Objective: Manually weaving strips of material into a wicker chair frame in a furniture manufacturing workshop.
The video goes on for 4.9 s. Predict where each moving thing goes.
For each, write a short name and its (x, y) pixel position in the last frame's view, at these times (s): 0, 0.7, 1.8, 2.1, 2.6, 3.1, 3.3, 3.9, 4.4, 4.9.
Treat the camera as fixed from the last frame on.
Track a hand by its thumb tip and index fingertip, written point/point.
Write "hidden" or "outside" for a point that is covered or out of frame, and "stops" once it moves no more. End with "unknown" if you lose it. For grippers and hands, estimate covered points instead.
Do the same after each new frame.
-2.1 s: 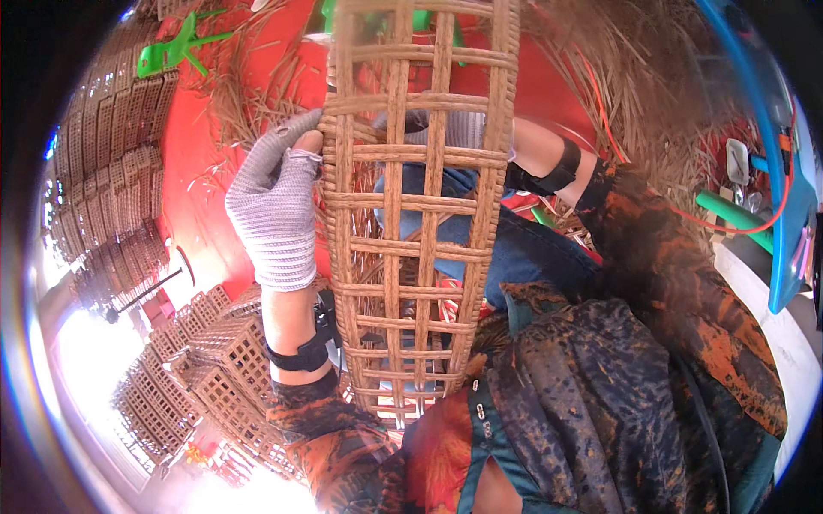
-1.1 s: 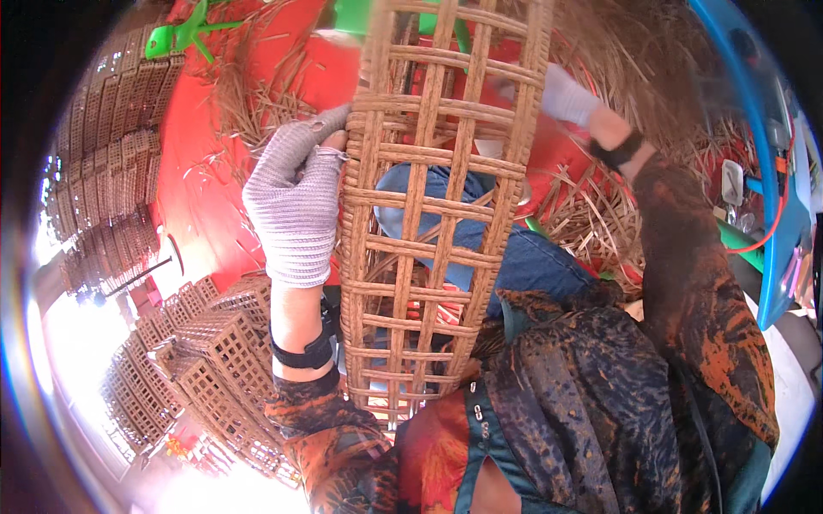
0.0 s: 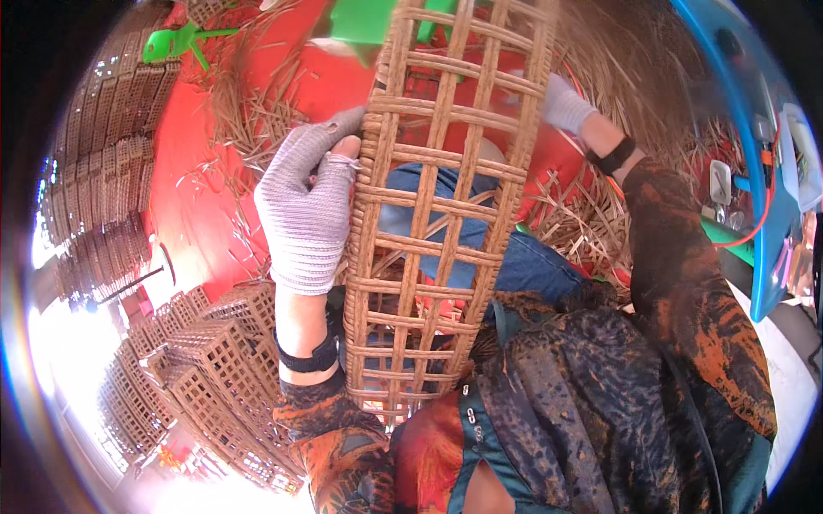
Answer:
woven wicker chair frame: (435, 206) (437, 207) (427, 221) (360, 208) (289, 225) (322, 210) (311, 217) (299, 177) (298, 182) (291, 176)
tan wicker strip: hidden hidden hidden hidden hidden (334, 92) (333, 88) (318, 127) (364, 61) hidden
left hand: (351, 145)/(356, 117) (348, 144)/(352, 114) (322, 184)/(320, 143) (371, 394)/(293, 304) (235, 300)/(210, 275) (227, 261)/(210, 233) (225, 245)/(209, 224) (225, 260)/(204, 244) (221, 252)/(202, 236) (212, 224)/(198, 211)
right hand: (514, 108)/(512, 91) (485, 114)/(466, 99) (472, 138)/(457, 125) (356, 116)/(345, 109) (310, 104)/(295, 107) (371, 99)/(368, 94) (393, 90)/(395, 83) (389, 130)/(396, 120) (474, 61)/(482, 56) (451, 59)/(450, 41)

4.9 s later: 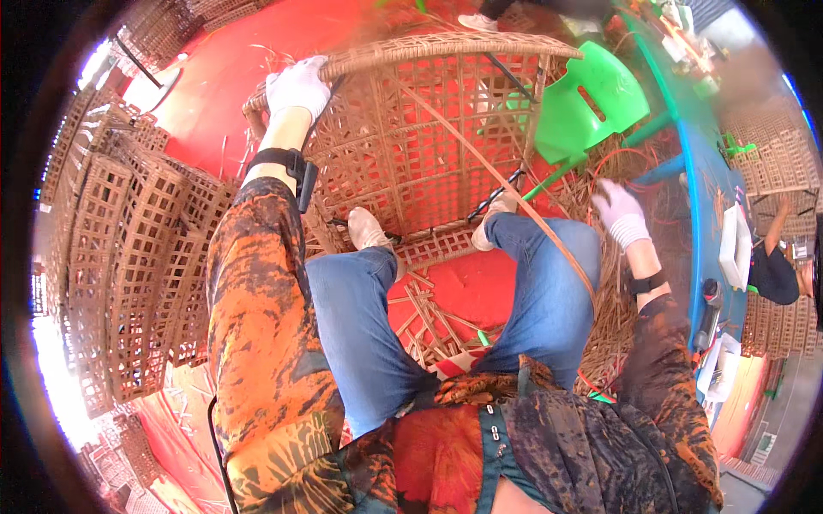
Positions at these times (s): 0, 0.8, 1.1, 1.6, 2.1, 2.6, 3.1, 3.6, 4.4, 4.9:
woven wicker chair frame: (418, 141) (401, 140) (396, 127) (393, 134) (408, 137) (398, 131) stops
long tan wicker strip: (508, 189) (378, 118) (378, 105) (372, 128) (399, 138) (424, 229) (435, 199) (445, 183) (408, 197) (412, 163)
left hand: (313, 86)/(318, 62) (346, 114)/(348, 110) (357, 104)/(364, 108) (345, 97)/(343, 98) (369, 106)/(368, 114) (404, 128)/(406, 143) (406, 121)/(409, 138) (353, 97)/(349, 99) (358, 87)/(360, 96) (372, 104)/(381, 109)
right hand: (592, 196)/(597, 186) (390, 112)/(386, 106) (387, 113)/(382, 110) (385, 143)/(381, 136) (400, 147)/(400, 144) (401, 111)/(375, 102) (386, 110)/(375, 87) (393, 113)/(390, 109) (387, 126)/(387, 129) (435, 112)/(423, 100)

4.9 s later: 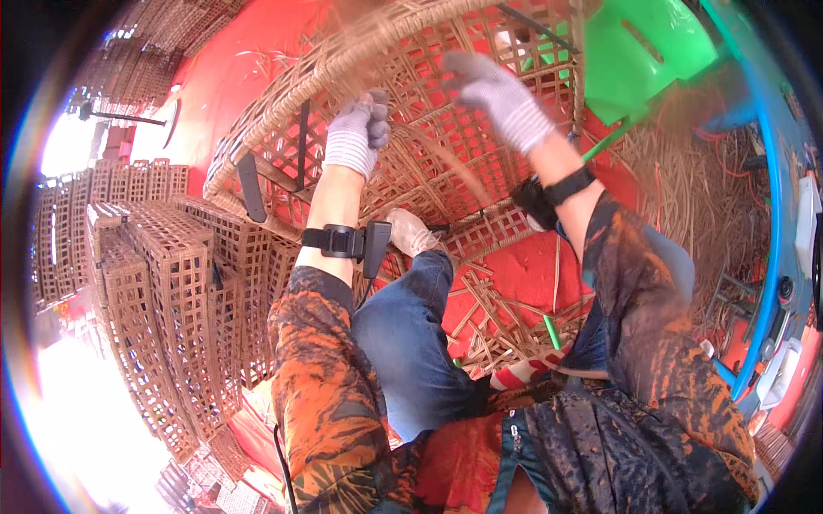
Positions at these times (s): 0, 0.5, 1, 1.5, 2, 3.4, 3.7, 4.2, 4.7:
long tan wicker strip: (444, 157) (476, 230) (464, 226) (465, 252) (467, 253) (431, 106) (434, 125) (437, 129) (481, 97)
left hand: (374, 93)/(389, 94) (379, 136)/(374, 137) (339, 109)/(340, 101) (335, 82)/(340, 78) (337, 93)/(345, 88) (364, 80)/(363, 78) (353, 75)/(353, 75) (362, 78)/(358, 78) (350, 68)/(335, 59)
right hand: (454, 91)/(436, 76) (377, 88)/(377, 83) (367, 94)/(366, 90) (379, 116)/(381, 109) (374, 137)/(380, 137) (445, 127)/(458, 124) (458, 154)/(464, 147) (452, 159)/(460, 153) (559, 139)/(564, 135)

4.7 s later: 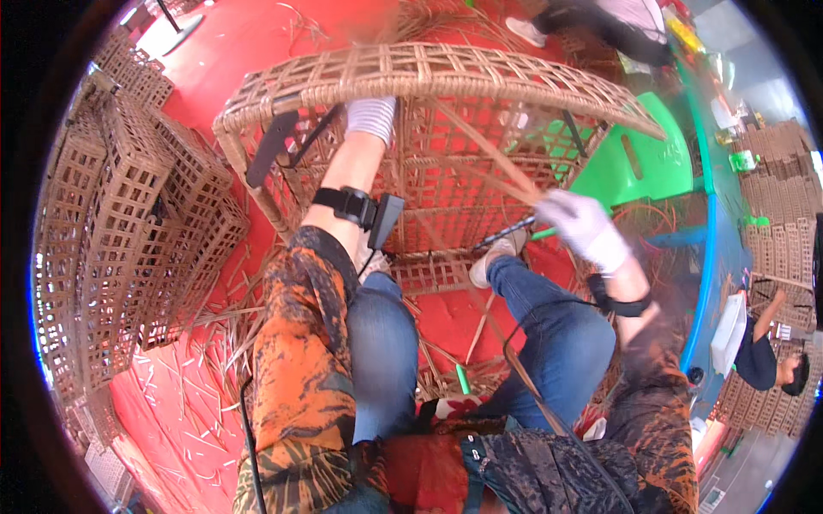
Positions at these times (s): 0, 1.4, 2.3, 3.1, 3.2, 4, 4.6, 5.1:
woven wicker chair frame: (424, 154) (419, 156) (369, 177) (369, 177) (369, 177) (444, 162) (389, 162) (389, 162)
long tan wicker strip: (495, 157) (406, 156) (454, 172) (459, 185) (443, 189) (590, 219) (432, 108) (415, 197)
left hand: (393, 74)/(384, 58) (412, 90)/(406, 75) (428, 81)/(437, 96) (433, 75)/(430, 88) (426, 78)/(427, 92) (429, 96)/(426, 91) (420, 100)/(419, 94) (406, 89)/(402, 96)
right hand: (548, 216)/(548, 214) (428, 123)/(424, 115) (429, 84)/(432, 77) (484, 126)/(478, 126) (469, 115)/(464, 118) (650, 397)/(648, 409) (435, 130)/(443, 123) (430, 145)/(429, 145)

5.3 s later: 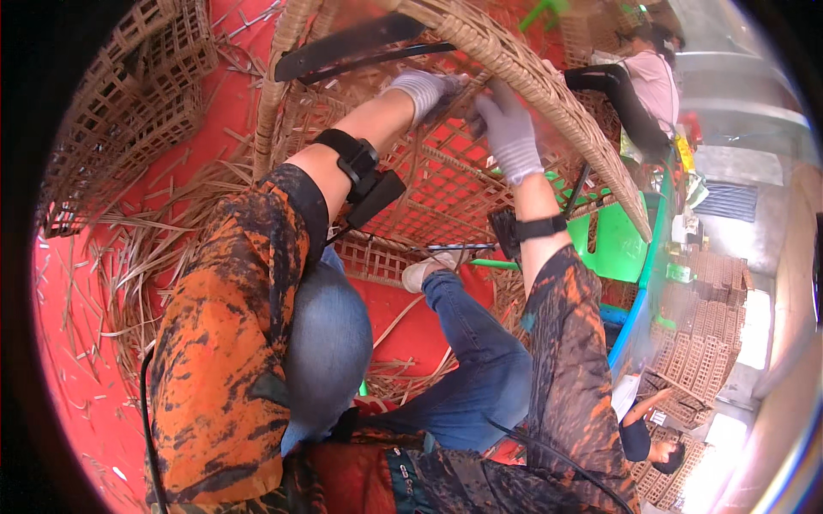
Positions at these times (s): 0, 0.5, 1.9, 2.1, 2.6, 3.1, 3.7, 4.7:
long tan wicker strip: (417, 161) (429, 184) (493, 277) (514, 268) (395, 168) (426, 174) (429, 194) (521, 263)
left hand: (464, 79)/(452, 98) (463, 104)/(451, 108) (459, 95)/(451, 87) (443, 90)/(437, 84) (451, 110)/(450, 97) (467, 104)/(457, 87) (446, 92)/(440, 104) (454, 105)/(438, 102)
right hand: (481, 98)/(469, 109) (483, 148)/(486, 136) (538, 429)/(528, 443) (544, 418)/(549, 422) (461, 119)/(466, 115) (448, 180)/(459, 182) (465, 106)/(455, 99) (566, 376)/(566, 384)

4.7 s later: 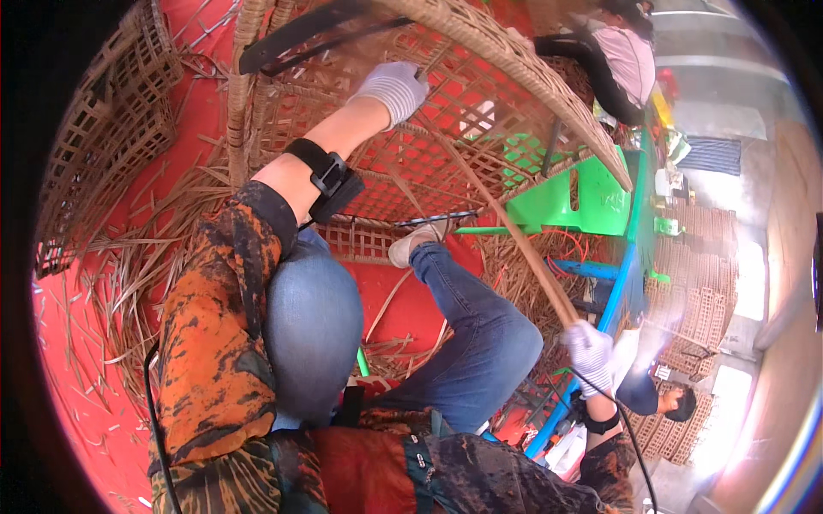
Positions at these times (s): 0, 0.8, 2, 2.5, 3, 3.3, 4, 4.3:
long tan wicker strip: (508, 225) (402, 172) (434, 253) (402, 210) (424, 141) (407, 257) (357, 168) (354, 161)
left hand: (428, 81)/(412, 80) (413, 74)/(410, 80) (429, 92)/(413, 81) (411, 83)/(393, 95) (413, 87)/(405, 90) (418, 91)/(410, 78) (410, 92)/(407, 99) (405, 90)/(400, 97)
right hand: (566, 335)/(567, 344) (428, 80)/(431, 88) (423, 365)/(430, 360) (474, 129)/(469, 118) (427, 195)/(432, 194) (410, 411)/(403, 400) (439, 92)/(436, 83) (417, 100)/(408, 86)

